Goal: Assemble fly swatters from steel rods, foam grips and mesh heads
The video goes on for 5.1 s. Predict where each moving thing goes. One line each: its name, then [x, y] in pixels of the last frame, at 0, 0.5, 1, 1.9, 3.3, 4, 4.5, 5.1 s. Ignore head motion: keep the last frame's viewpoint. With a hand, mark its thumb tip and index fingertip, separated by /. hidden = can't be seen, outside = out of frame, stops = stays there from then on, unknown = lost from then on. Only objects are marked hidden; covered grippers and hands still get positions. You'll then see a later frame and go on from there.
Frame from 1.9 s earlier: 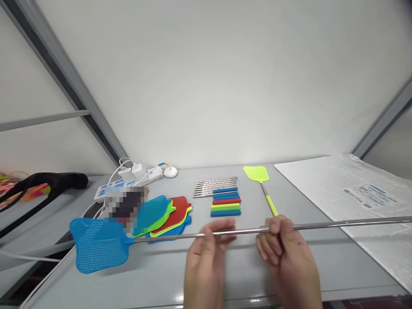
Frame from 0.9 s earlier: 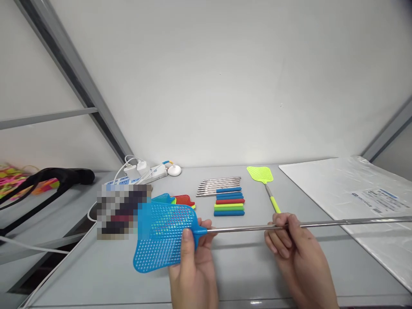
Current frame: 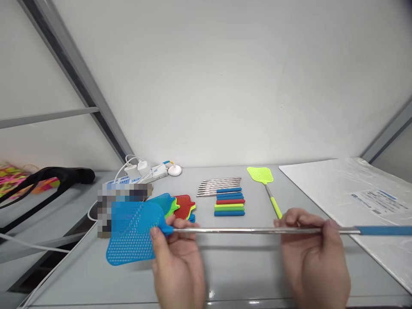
blue telescopic fly swatter: [264, 230] [248, 225] [205, 239] [185, 232] [201, 215] [279, 186] [277, 188] [281, 188]
left hand: [146, 229]/[163, 221] [138, 226]/[151, 215] [149, 236]/[167, 220] [120, 225]/[134, 208] [190, 200]/[198, 190] [278, 267]/[269, 237] [282, 268]/[275, 238] [281, 264]/[275, 238]
right hand: [336, 221]/[316, 226] [345, 214]/[314, 201] [304, 218]/[287, 218] [269, 232]/[263, 238] [246, 251]/[241, 245] [293, 209]/[293, 207] [281, 219]/[282, 206] [279, 223]/[277, 211]

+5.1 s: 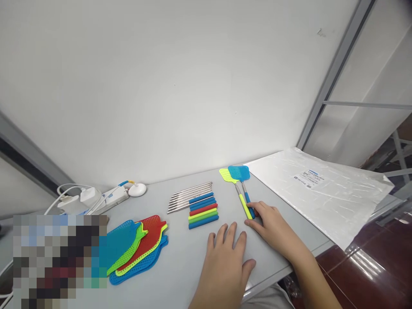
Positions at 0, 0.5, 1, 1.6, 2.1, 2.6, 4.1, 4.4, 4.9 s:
blue telescopic fly swatter: [245, 188] [242, 190] [230, 186] stops
blue foam grip: [203, 221] [203, 221] [202, 226] [208, 233] [216, 244] [206, 245] [210, 251] [209, 240] [217, 242]
telescopic steel rod: [192, 187] [192, 187] [192, 187] [192, 191] [188, 174] hidden [231, 206] [207, 216] [209, 217]
left hand: [254, 257]/[248, 234] [253, 259]/[248, 237] [208, 247]/[208, 232] [214, 250]/[208, 237] [213, 255]/[214, 246] [211, 246]/[214, 230] [217, 247]/[219, 225] [211, 245]/[211, 223] [219, 248]/[221, 251]
right hand: [248, 219]/[246, 207] [247, 217]/[247, 204] [235, 217]/[235, 206] [190, 191]/[189, 187] [187, 178]/[189, 177] unknown

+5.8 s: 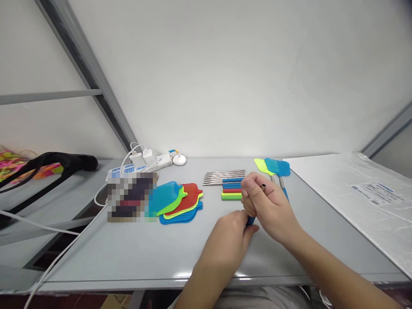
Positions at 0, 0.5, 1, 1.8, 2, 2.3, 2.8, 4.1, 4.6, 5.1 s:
blue foam grip: [250, 221] [250, 223] [249, 225] [260, 211] [266, 209] [274, 213] [264, 226] [140, 214] [153, 214] [224, 233]
telescopic steel rod: [259, 195] [259, 198] [257, 200] hidden hidden hidden hidden [151, 188] [167, 193] [243, 218]
blue mesh swatter head: [164, 197] [164, 197] [164, 197] [164, 197] [164, 197] [164, 197] [164, 197] [161, 197] [171, 180] [311, 196]
left hand: [250, 226]/[255, 230] [251, 226]/[255, 232] [251, 226]/[256, 233] [255, 224]/[255, 223] [247, 222]/[249, 222] [253, 227]/[252, 242] [252, 233]/[248, 257] [148, 200]/[158, 204] [163, 203]/[170, 209] [233, 228]/[237, 226]
right hand: [246, 179]/[248, 197] [244, 185]/[247, 203] [243, 187]/[246, 204] [298, 153]/[294, 170] [320, 156]/[323, 168] [319, 172]/[328, 181] [303, 180]/[308, 190] [165, 200]/[171, 187] [174, 175]/[183, 179] [295, 207]/[290, 218]

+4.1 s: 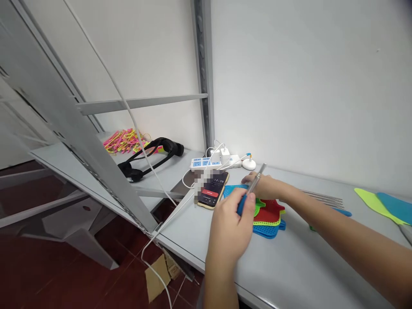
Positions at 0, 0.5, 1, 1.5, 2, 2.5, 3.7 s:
blue foam grip: [241, 206] [252, 211] [355, 279] [360, 272] hidden hidden hidden
telescopic steel rod: [252, 185] [267, 194] [393, 274] [402, 286] outside outside outside
blue mesh swatter head: [234, 192] [261, 181] outside outside hidden outside outside
left hand: [252, 196]/[256, 203] [266, 204]/[266, 213] [377, 281]/[374, 279] [379, 288]/[391, 278] [381, 289]/[390, 277] [387, 298]/[396, 285] outside
right hand: [240, 197]/[242, 186] [265, 177]/[270, 183] outside outside outside outside outside

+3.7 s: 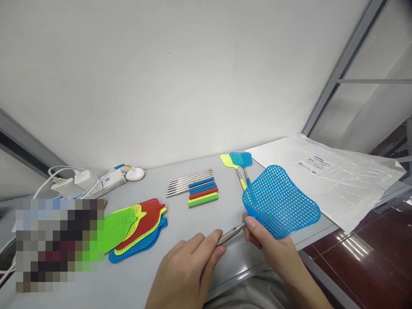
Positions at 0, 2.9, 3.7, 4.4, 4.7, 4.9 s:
blue foam grip: hidden [23, 289] [11, 286] outside [54, 248] [80, 243]
telescopic steel rod: [227, 235] [229, 225] [241, 226] [231, 221] [241, 228] [263, 232]
blue mesh swatter head: [280, 202] outside [398, 187] [399, 179] [406, 217] hidden
left hand: [220, 250]/[223, 237] [126, 231]/[123, 263] [144, 225]/[154, 260] [119, 229]/[137, 245] [197, 224]/[215, 224] [205, 225]/[226, 226]
right hand: [246, 219]/[249, 241] [315, 185]/[312, 215] [256, 207]/[269, 232] [273, 194]/[279, 221] [243, 213]/[251, 235] [244, 215]/[256, 238]

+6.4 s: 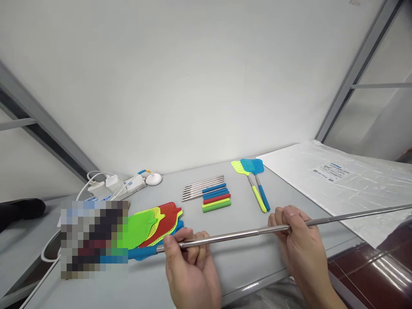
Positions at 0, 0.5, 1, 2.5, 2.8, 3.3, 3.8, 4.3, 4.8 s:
blue foam grip: [129, 254] [178, 238] [98, 248] [113, 244] [104, 251] [139, 262] [185, 261] [209, 244] [269, 257]
telescopic steel rod: [286, 227] [306, 230] [250, 226] [222, 220] [220, 220] [225, 230] [231, 242] [247, 221] [264, 226]
blue mesh swatter head: hidden hidden [389, 207] [337, 189] [336, 189] [321, 197] [283, 222] [293, 195] [256, 178]
left hand: [166, 237]/[187, 235] [207, 225]/[221, 225] [134, 232]/[139, 234] [149, 224]/[155, 230] [111, 236]/[123, 233] [126, 245]/[128, 270] [171, 237]/[187, 263] [207, 225]/[216, 235] unknown
right hand: [283, 207]/[292, 233] [255, 216]/[266, 239] [284, 202]/[293, 227] [319, 196]/[285, 186] [326, 191]/[306, 184] [310, 200]/[292, 192] [267, 220]/[247, 215] [276, 203]/[257, 199] [263, 209]/[253, 200]

